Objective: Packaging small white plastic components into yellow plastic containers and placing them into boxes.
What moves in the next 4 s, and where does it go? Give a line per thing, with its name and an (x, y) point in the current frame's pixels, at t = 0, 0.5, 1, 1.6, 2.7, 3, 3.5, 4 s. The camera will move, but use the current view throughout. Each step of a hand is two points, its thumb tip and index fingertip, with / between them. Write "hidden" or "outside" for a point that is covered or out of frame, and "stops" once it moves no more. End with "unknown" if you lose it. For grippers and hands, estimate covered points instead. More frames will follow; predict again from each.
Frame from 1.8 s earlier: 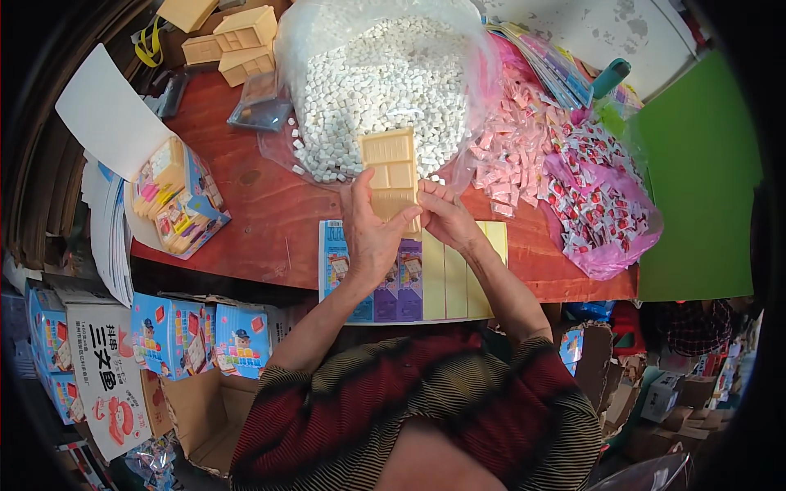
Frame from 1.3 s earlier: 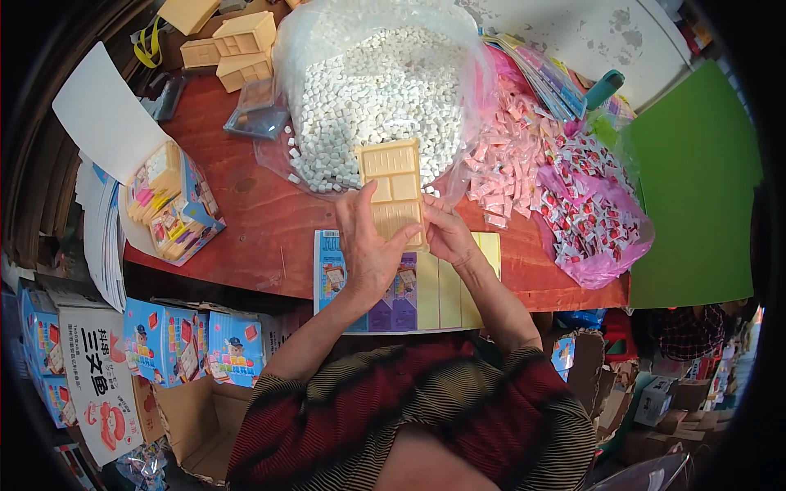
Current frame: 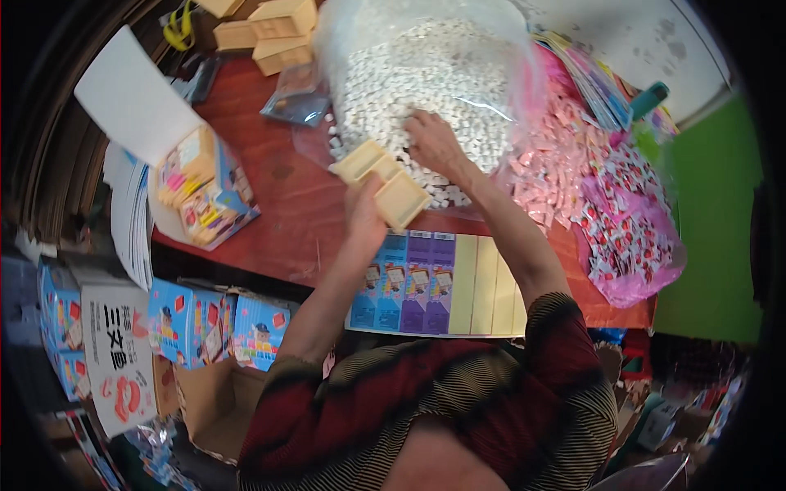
yellow plastic compartment tray: (382, 183) (403, 153) (403, 142) (400, 134) (383, 136) (382, 138) (382, 142) (376, 153)
handful of small white pieces: hidden (451, 122) (424, 141) (407, 149) (392, 144) (390, 145) (393, 153) (386, 166)
left hand: (381, 175)/(378, 165) (400, 142)/(392, 135) (399, 133)/(405, 127) (403, 124)/(410, 118) (380, 127)/(390, 124) (377, 128)/(387, 125) (378, 130)/(390, 127) (370, 141)/(384, 139)
right hand: (415, 144)/(407, 127) (439, 128)/(443, 122) (451, 119)/(454, 116) (419, 123)/(419, 122) (598, 234)/(616, 215) (584, 238)/(591, 220) (551, 237)/(566, 210) (636, 153)/(634, 148)

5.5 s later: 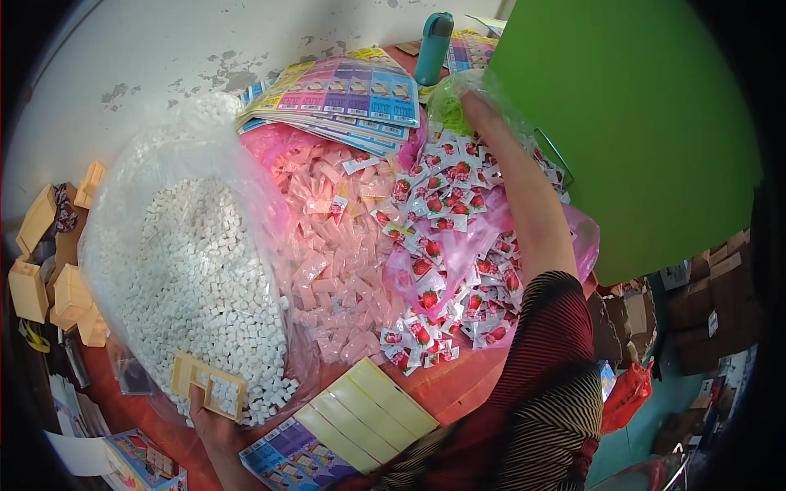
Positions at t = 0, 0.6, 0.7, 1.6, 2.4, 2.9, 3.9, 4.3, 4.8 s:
yellow plastic compartment tray: (209, 385) (206, 378) (206, 375) (228, 388) (263, 394) (264, 398) (281, 395) (285, 398) (294, 402)
bunch of yellow-green plastic sticks: hidden (405, 142) (364, 186) (341, 252) stops
strawberry print sachet: hidden hidden hidden hidden hidden hidden (265, 337) (254, 365) (249, 368)
handful of small white pieces: (224, 395) (220, 385) (220, 383) (245, 394) (284, 400) (283, 405) (299, 407) (305, 412) (309, 412)
left hand: (194, 389)/(201, 373) (191, 378)/(198, 362) (192, 376)/(199, 360) (210, 389)/(218, 368) (247, 391)/(258, 373) (247, 397)/(256, 377) (271, 394)/(275, 369) (276, 398)/(276, 375) (277, 396)/(271, 376)
right hand: (457, 91)/(455, 88) (437, 153)/(424, 137) (399, 191)/(378, 174) (369, 374)/(365, 368) (345, 311)/(338, 308) (365, 242)/(372, 235) (269, 342)/(271, 335) (261, 375)/(251, 361) (255, 384)/(229, 355)

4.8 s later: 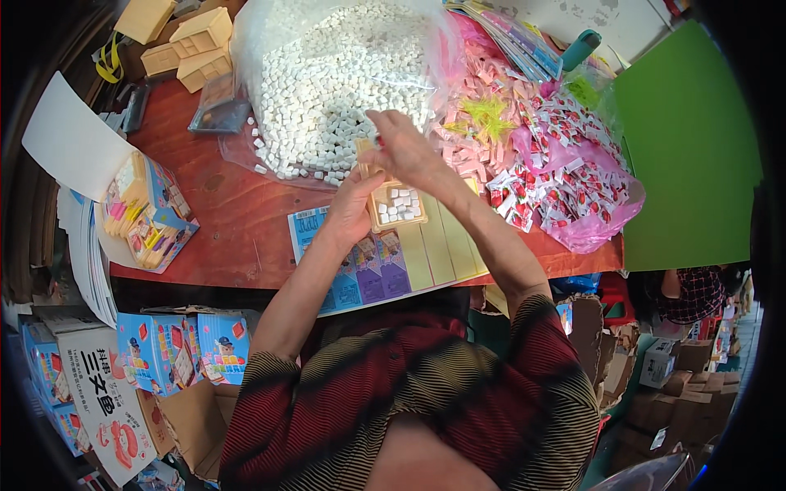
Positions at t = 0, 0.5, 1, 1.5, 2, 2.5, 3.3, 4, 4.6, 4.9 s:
yellow plastic compartment tray: (392, 190) (383, 176) (364, 182) (355, 183) (357, 162) (360, 152) (349, 160) (366, 159) (335, 199) (350, 219)
strawberry print sachet: (380, 138) (373, 138) (360, 148) (345, 150) (340, 132) (344, 131) (332, 133) (350, 130) (319, 170) (333, 193)
handful of small white pieces: (398, 206) (390, 195) (371, 207) (361, 198) (366, 177) (370, 163) (359, 177) (377, 176) (344, 216) (363, 238)
left hand: (387, 173)/(388, 159) (374, 170)/(380, 153) (357, 175)/(365, 164) (334, 173)/(354, 168) (344, 160)/(351, 148) (348, 156)/(357, 144) (334, 159)/(339, 147) (337, 149)/(367, 140) (330, 200)/(333, 183) (347, 223)/(347, 207)
right hand: (374, 154)/(374, 117) (398, 165)/(391, 155) (377, 182)/(372, 174) (420, 170)/(416, 163) (453, 145)/(452, 138) (366, 202)/(354, 190) (407, 91)/(406, 91) (398, 144)/(397, 140) (396, 198)/(399, 189) (400, 206)/(394, 193)

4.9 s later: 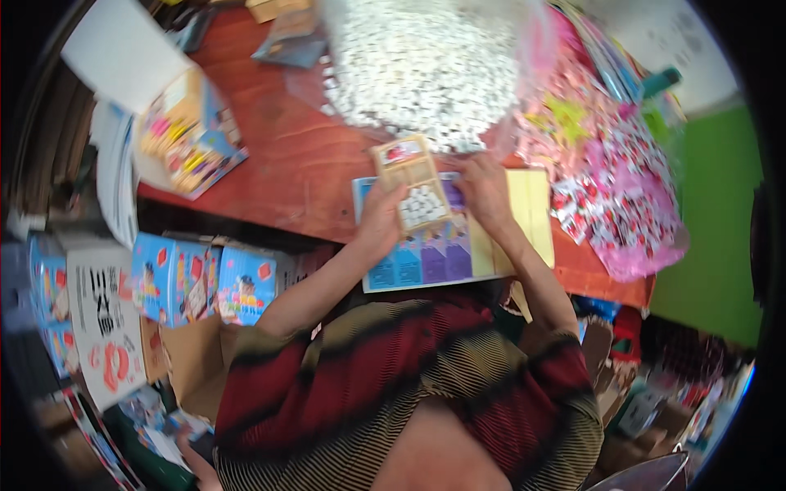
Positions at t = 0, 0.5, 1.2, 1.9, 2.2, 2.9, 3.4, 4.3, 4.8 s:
yellow plastic compartment tray: (411, 183) (401, 165) (394, 161) (430, 162) (435, 159) (449, 162) (463, 156) (442, 146) (452, 215)
purple label sticker: (457, 231) (448, 236) (507, 244) (453, 153) (453, 153) (465, 157) (476, 157) (450, 157) (437, 201)
strawberry print sachet: (400, 152) (387, 134) (386, 129) (424, 128) (430, 126) (446, 127) (476, 120) (452, 130) (404, 123)
handful of small white pieces: (420, 205) (414, 183) (410, 179) (447, 187) (454, 185) (466, 192) (467, 189) hidden hidden
left hand: (409, 187)/(411, 169) (400, 166)/(401, 148) (396, 162)/(396, 147) (433, 171)/(435, 155) (439, 171)/(438, 154) (450, 178)/(450, 157) (441, 164)/(410, 143) (444, 164)/(448, 155) (425, 205)/(441, 188)
right hand: (463, 183)/(460, 168) (468, 193)/(466, 187) (555, 231)/(562, 225) (488, 142)/(499, 134) (478, 148)/(497, 134) (476, 156)/(467, 161) (489, 164)/(477, 165) (481, 174)/(498, 153) (459, 230)/(458, 203)

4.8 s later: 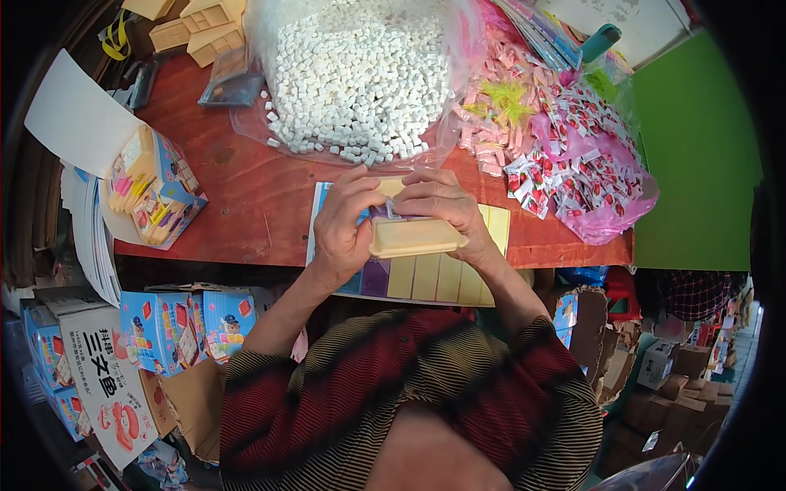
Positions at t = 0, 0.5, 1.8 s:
yellow plastic compartment tray: (411, 221) (313, 176) (250, 195)
purple label sticker: (391, 211) (315, 179) (246, 188)
strawberry print sachet: (344, 143) (304, 148) hidden
handful of small white pieces: hidden (322, 203) (243, 203)
left hand: (376, 218)/(386, 198) (306, 191)/(309, 180) (225, 113)/(228, 119)
right hand: (412, 235)/(404, 209) (373, 191)/(372, 162) (378, 162)/(374, 155)

